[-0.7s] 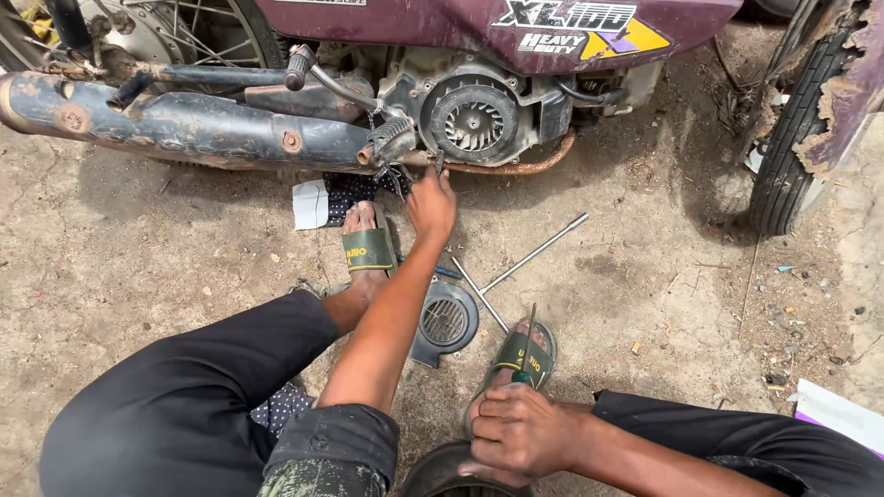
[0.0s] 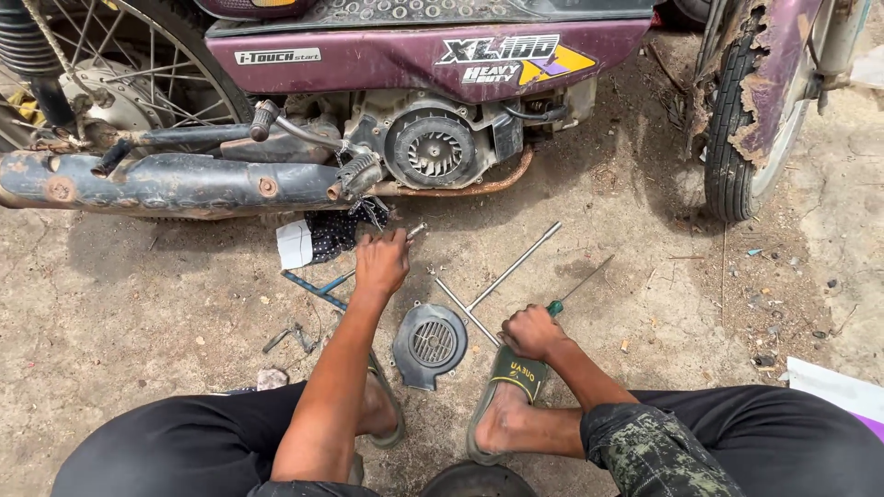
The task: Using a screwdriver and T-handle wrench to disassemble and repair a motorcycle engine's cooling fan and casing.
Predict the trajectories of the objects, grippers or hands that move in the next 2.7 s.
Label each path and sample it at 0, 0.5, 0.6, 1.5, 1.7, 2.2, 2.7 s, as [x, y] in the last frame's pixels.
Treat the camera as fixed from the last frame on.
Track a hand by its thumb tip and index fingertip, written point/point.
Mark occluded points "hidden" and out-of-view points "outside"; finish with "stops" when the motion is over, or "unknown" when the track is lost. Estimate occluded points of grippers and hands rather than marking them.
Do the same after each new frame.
green-handled screwdriver: [572, 291] [545, 261] stops
blue T-handle wrench: [351, 272] [332, 263] [323, 258] stops
round engine cooling fan: [432, 150] [432, 150] [432, 150] [416, 136] [420, 143] [418, 135] [420, 135]
left hand: [409, 243]/[400, 242] [426, 245]/[421, 227] [455, 211]/[442, 178] [446, 128]/[393, 126] [467, 159]/[446, 127] [438, 123]/[408, 102] [429, 121]/[394, 108]
right hand: [504, 337]/[518, 336] [551, 195]/[552, 190] [562, 146]/[563, 146] [535, 169]/[538, 166] [547, 160]/[548, 157] [548, 164]/[552, 165] [533, 168]/[536, 175]

